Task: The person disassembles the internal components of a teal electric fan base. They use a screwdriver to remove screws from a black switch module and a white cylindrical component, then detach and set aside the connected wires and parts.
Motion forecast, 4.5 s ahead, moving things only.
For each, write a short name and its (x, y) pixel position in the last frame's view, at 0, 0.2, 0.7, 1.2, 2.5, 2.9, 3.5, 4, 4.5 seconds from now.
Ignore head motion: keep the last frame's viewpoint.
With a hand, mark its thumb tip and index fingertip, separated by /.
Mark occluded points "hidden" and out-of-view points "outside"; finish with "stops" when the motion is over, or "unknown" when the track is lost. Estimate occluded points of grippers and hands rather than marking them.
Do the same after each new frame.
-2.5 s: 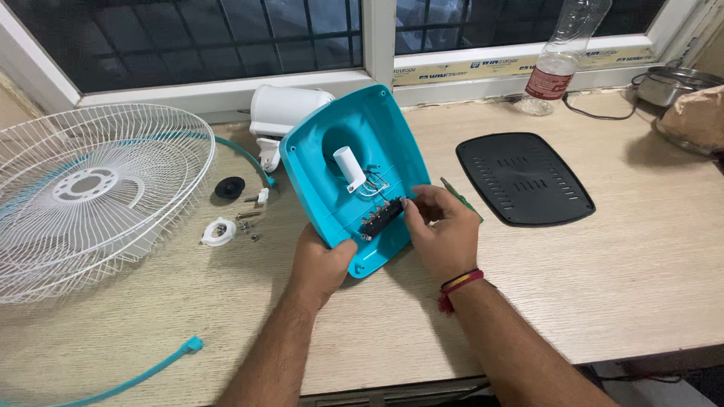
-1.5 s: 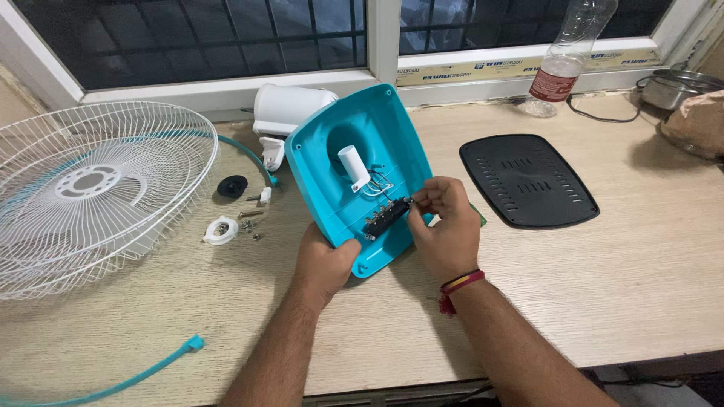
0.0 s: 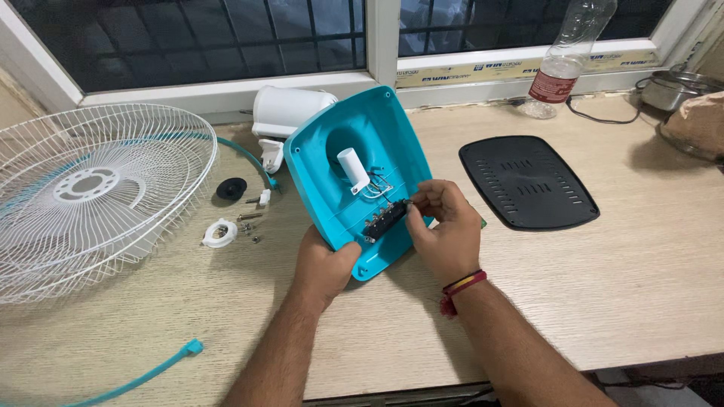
teal fan base: (359, 181) (359, 180) (361, 181) (362, 182) (361, 179) (371, 183) stops
small metal screw: (407, 202) (407, 203) (410, 203) (412, 203) (403, 210) (391, 239) (372, 259) (277, 250) hidden
left hand: (354, 246)/(362, 238) (354, 246)/(361, 239) (354, 245)/(361, 241) (354, 246)/(361, 237) (358, 244)/(362, 236) (367, 257)/(320, 195) (366, 262)/(370, 256) (280, 251)/(276, 247) (235, 248)/(236, 244)
right hand: (410, 207)/(419, 187) (410, 207)/(417, 192) (409, 214)/(409, 194) (413, 210)/(426, 179) (404, 217)/(407, 214) (399, 240)/(400, 242) (382, 254)/(382, 256) (410, 232)/(414, 233) (448, 201)/(447, 201)

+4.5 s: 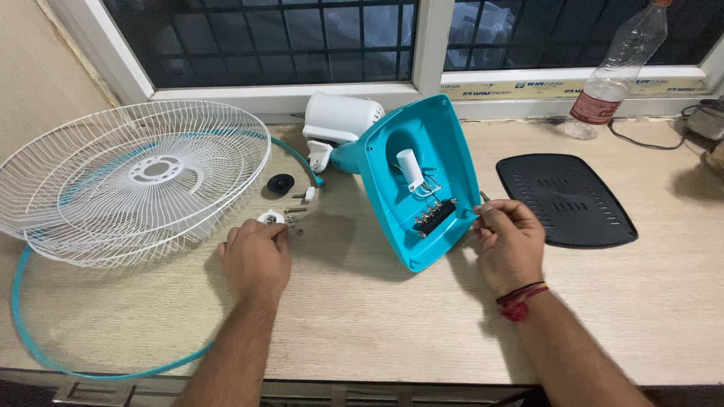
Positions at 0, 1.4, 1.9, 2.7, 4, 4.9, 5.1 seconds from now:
black switch module: (436, 217) (440, 214) (438, 215) (443, 214) (443, 220) (514, 196) (504, 192)
green screwdriver: (486, 200) (486, 200) (486, 200) (486, 200) (484, 219) (547, 198) (526, 186)
left hand: (282, 235)/(283, 231) (413, 231)/(387, 218) (408, 234)/(393, 219) (397, 230)/(392, 216) (398, 234)/(395, 224) (395, 238)/(390, 223) (394, 238)/(391, 218)
right hand: (487, 208)/(487, 207) (446, 236)/(432, 206) (444, 225)/(430, 205) (451, 223)/(458, 193) (442, 220)/(460, 220) (509, 192)/(519, 193) (499, 195)/(512, 192)

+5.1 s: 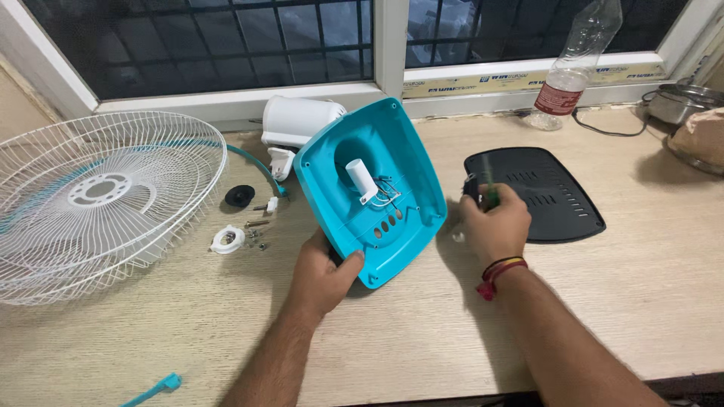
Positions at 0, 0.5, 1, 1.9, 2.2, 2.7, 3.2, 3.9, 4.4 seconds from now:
teal fan base: (371, 191) (371, 192) (372, 193) (370, 192) (370, 191) (373, 193) (372, 193) (348, 209) (348, 209)
black switch module: (469, 194) (454, 207) (467, 210) stops
green screwdriver: (489, 190) (477, 205) (478, 270) stops
left hand: (360, 252)/(357, 230) (361, 254)/(358, 231) (364, 255)/(361, 231) (363, 255)/(363, 236) (364, 254)/(363, 237) (364, 255)/(363, 243) (365, 246)/(319, 201) (402, 241)/(380, 221) (385, 216)/(393, 221)
right hand: (466, 197)/(480, 193) (462, 191)/(458, 200) (463, 234)/(470, 234) (398, 219)/(398, 190) (397, 218)/(394, 202) (385, 229)/(394, 224) (397, 225)/(397, 210) (411, 227)/(398, 206) (411, 216)/(404, 205)

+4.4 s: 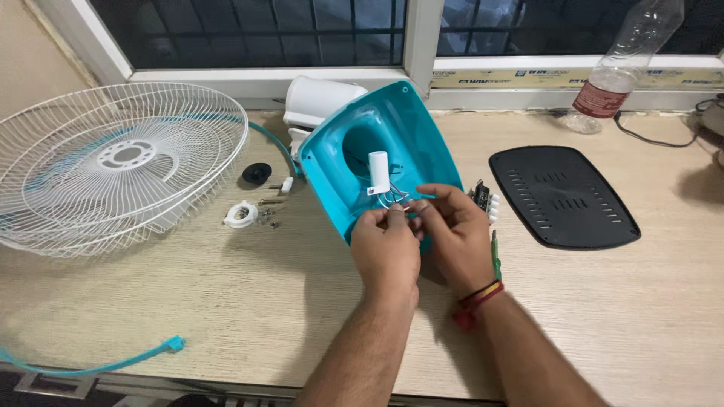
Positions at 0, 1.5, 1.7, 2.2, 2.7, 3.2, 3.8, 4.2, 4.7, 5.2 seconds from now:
white cylindrical capacitor with wires: (379, 172) (365, 192) (357, 191) (365, 189) (367, 189) stops
left hand: (397, 204)/(405, 210) (377, 229)/(390, 241) (363, 226)/(382, 235) (362, 230)/(381, 236) (364, 226)/(386, 236) (364, 223)/(388, 229) (380, 216)/(392, 231) (378, 215)/(389, 225) (379, 219)/(393, 225) (393, 229)/(400, 238)
right hand: (424, 206)/(418, 195) (400, 201)/(402, 208) (393, 212)/(395, 206) (372, 217)/(377, 200) (389, 215)/(393, 220) (391, 216)/(395, 216) (385, 215)/(387, 225) (401, 237)/(397, 247) (384, 217)/(383, 220) (398, 218)/(398, 228)

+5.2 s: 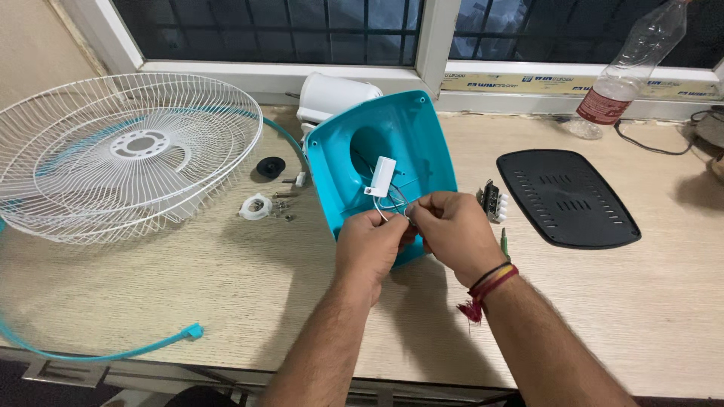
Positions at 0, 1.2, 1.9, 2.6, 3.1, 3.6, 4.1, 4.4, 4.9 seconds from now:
left hand: (403, 218)/(409, 228) (396, 203)/(405, 212) (388, 205)/(399, 215) (391, 197)/(407, 208) (391, 198)/(404, 213) (407, 203)/(410, 212) stops
right hand: (409, 208)/(407, 218) (409, 235)/(410, 241) (396, 200)/(398, 193) (411, 198)/(409, 197) (432, 194)/(428, 196) (422, 220)/(417, 217) (447, 228)/(446, 221) (423, 230)/(421, 233) (420, 232)/(422, 230)

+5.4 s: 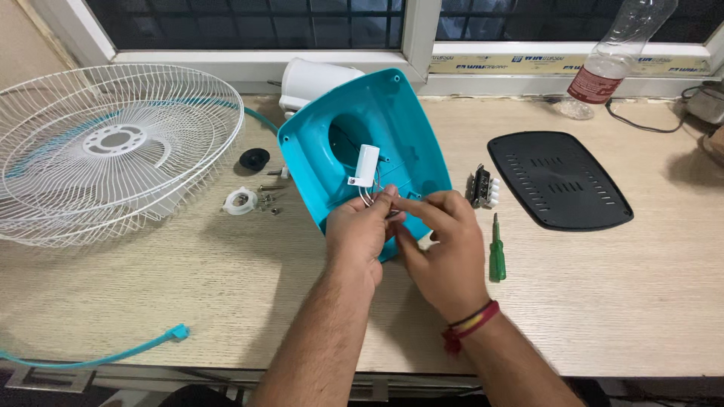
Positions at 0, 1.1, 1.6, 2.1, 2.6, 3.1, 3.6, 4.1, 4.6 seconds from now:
green screwdriver: (497, 249) (497, 249) (497, 249) (495, 242) (493, 236) (492, 231) (432, 199) (444, 190) (408, 196)
white cylindrical capacitor with wires: (365, 165) (364, 167) (364, 164) (363, 167) (371, 169) (371, 169) (371, 169) (382, 165) (381, 162)
left hand: (390, 187)/(398, 197) (385, 189)/(398, 200) (408, 236)/(411, 226) (411, 236)/(406, 212) (410, 238)/(398, 233) (328, 196)/(285, 183) (361, 180)/(350, 173) (364, 178)/(349, 165) (364, 177)/(348, 165)
right hand: (401, 233)/(399, 203) (416, 219)/(418, 220) (373, 194)/(387, 194) (413, 203)/(422, 206) (455, 215)/(458, 213) (494, 239)/(504, 235) (423, 209)/(413, 194) (435, 186)/(445, 183) (411, 194)/(417, 191)

